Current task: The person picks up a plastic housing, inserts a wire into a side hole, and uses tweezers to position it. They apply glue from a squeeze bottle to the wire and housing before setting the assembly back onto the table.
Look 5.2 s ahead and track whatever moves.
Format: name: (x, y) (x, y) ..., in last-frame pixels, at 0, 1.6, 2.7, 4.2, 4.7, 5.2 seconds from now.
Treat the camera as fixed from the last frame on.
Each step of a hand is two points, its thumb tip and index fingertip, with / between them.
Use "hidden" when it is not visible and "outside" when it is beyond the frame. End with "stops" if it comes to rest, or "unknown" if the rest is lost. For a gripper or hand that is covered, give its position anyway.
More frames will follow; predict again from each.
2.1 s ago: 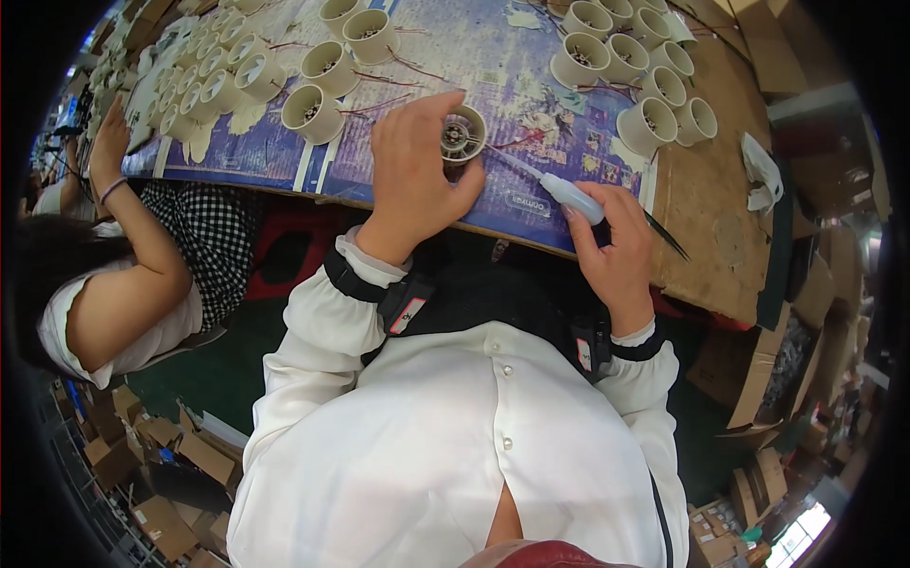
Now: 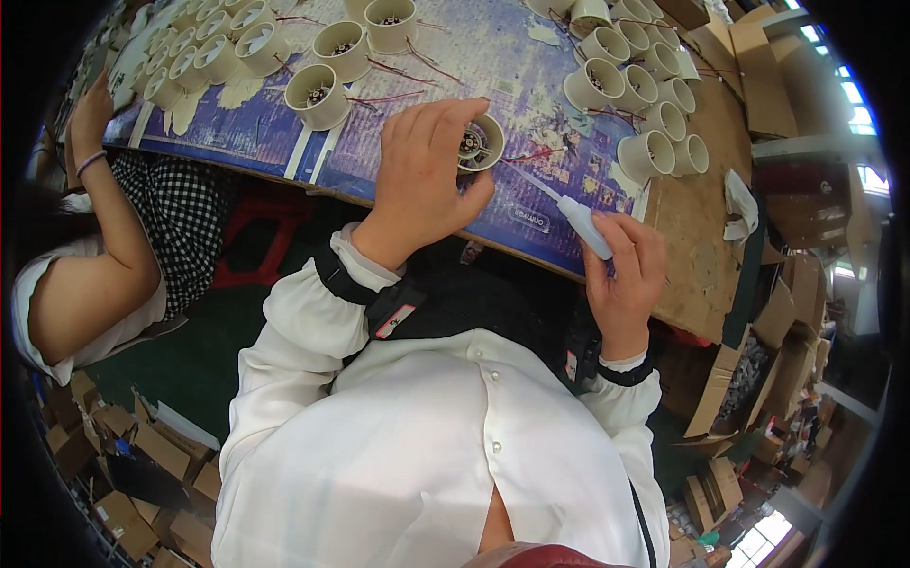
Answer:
cream plastic housing with red wire: (478, 143) (476, 143) (356, 92) (360, 59) stops
cream plastic housing with red wire: (594, 84) (594, 84) (594, 84) (473, 163) (466, 165) (473, 172)
white glue squeeze bottle: (584, 226) (582, 224) (658, 236) (692, 244) stops
left hand: (478, 166)/(486, 106) (478, 167)/(484, 104) (375, 108)/(366, 59) (489, 200)/(482, 152) (478, 195)/(481, 133) (485, 196)/(494, 137)
right hand: (588, 239)/(598, 214) (596, 249)/(594, 213) (651, 242)/(651, 211) (610, 239)/(639, 211) (524, 190)/(534, 165) (516, 191)/(526, 181)

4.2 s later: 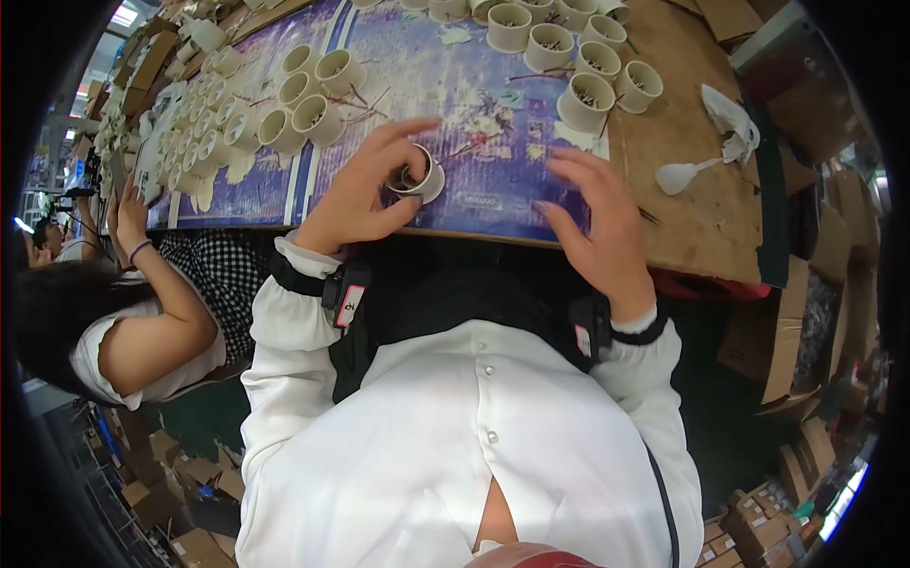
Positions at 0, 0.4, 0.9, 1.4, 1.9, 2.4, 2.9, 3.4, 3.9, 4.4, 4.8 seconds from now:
dark tweezers: (646, 214) (646, 214) (646, 214) (646, 214) (646, 214) (646, 214) (646, 214) (646, 214) (646, 214) (600, 191) (568, 167)
left hand: (440, 199)/(422, 160) (439, 198)/(417, 145) (443, 196)/(424, 144) (438, 198)/(420, 151) (440, 201)/(421, 145) (430, 186)/(414, 135) (429, 184)/(413, 136) (428, 186)/(413, 138) (435, 185)/(429, 144) (446, 185)/(438, 149) (449, 192)/(435, 149)
right hand: (565, 196)/(581, 157) (472, 179)/(467, 155) (466, 183)/(467, 171) (469, 184)/(471, 178) (463, 188)/(463, 179) (462, 186)/(458, 171) (464, 195)/(459, 177) (459, 194)/(451, 173) (472, 206)/(456, 191) (617, 213)/(608, 184) (607, 188)/(588, 162)

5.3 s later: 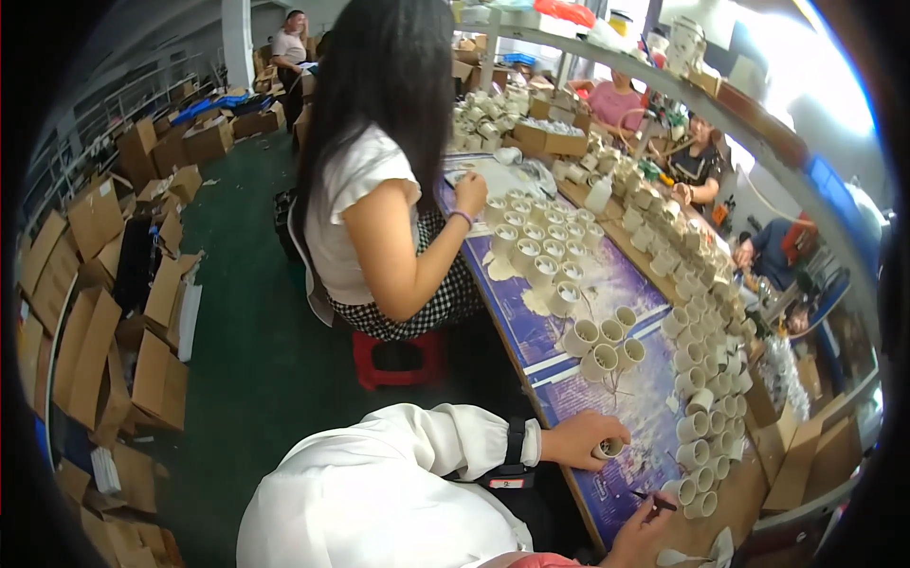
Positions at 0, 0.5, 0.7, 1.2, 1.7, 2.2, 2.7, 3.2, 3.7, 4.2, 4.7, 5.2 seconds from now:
dark tweezers: (655, 501) (661, 472) (663, 476) (666, 456) (653, 453) (648, 450) stops
right hand: (650, 502)/(657, 495) (656, 474)/(659, 471) (654, 475)/(658, 472) (659, 458)/(661, 455) (631, 452)/(640, 447) (623, 450)/(631, 448) stops

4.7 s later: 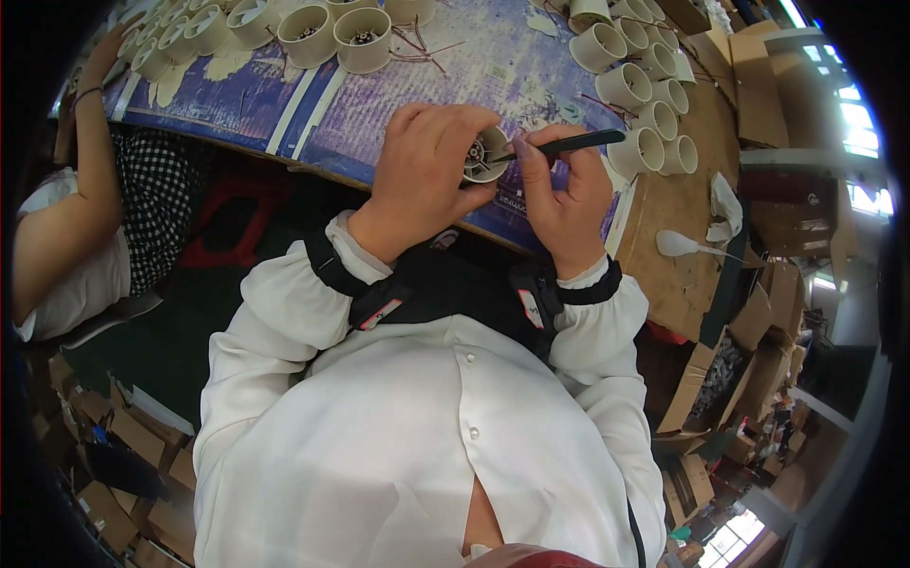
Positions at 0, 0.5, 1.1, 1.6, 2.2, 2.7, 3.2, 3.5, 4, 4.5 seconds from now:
cream plastic housing with red wire: (483, 153) (481, 152) (480, 153) (480, 153) (485, 149) (499, 146) (492, 119) (495, 121) (480, 128) (482, 124)
dark tweezers: (557, 146) (551, 142) (555, 144) (553, 143) (555, 145) (563, 141) (628, 224) (624, 245) stops
right hand: (521, 144)/(529, 138) (510, 146)/(519, 137) (509, 147)/(520, 138) (506, 146)/(516, 135) (515, 144)/(523, 138) (531, 144)/(535, 135) (620, 227)/(639, 209) (661, 259)/(680, 254) (671, 246)/(690, 238) (665, 229)/(677, 227)

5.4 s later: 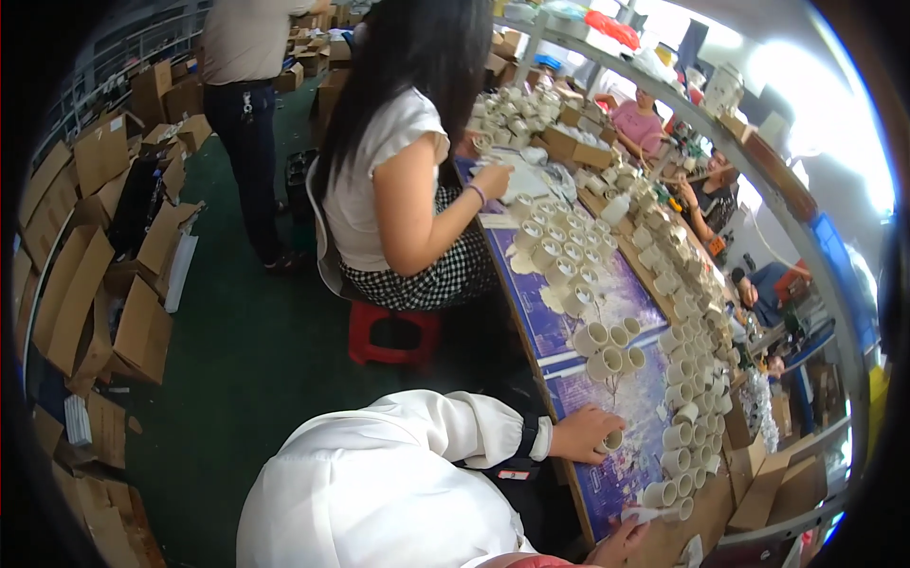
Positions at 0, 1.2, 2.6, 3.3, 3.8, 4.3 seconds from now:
cream plastic housing with red wire: (610, 439) (602, 427) (604, 438) (605, 439) (605, 440) (597, 408)
white glue squeeze bottle: (638, 515) (606, 514) stops
right hand: (633, 511)/(645, 503) (597, 516)/(609, 512) (594, 517)/(612, 512) (598, 520)/(616, 515) unknown

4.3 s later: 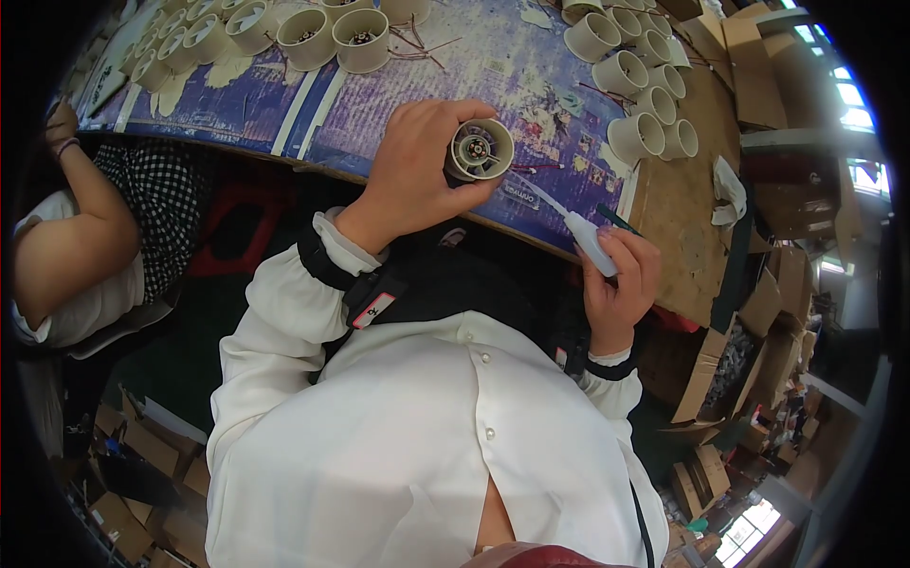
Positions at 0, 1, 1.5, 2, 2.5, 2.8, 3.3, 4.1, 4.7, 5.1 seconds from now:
cream plastic housing with red wire: (421, 116) (316, 71) stops
cream plastic housing with red wire: (636, 138) (636, 138) (636, 138) (590, 134) (504, 144) (473, 139) (462, 153) (462, 118) (468, 123) (469, 127)
white glue squeeze bottle: (590, 243) (689, 214) (682, 220) (693, 226) stops
right hand: (582, 244)/(602, 235) (675, 213)/(688, 200) (670, 218)/(704, 219) (679, 252)/(709, 251) (526, 196)/(545, 151) (526, 195)/(541, 150) (512, 169)/(531, 143) (522, 160)/(538, 143) (483, 144)/(504, 112) (485, 152)/(510, 121)

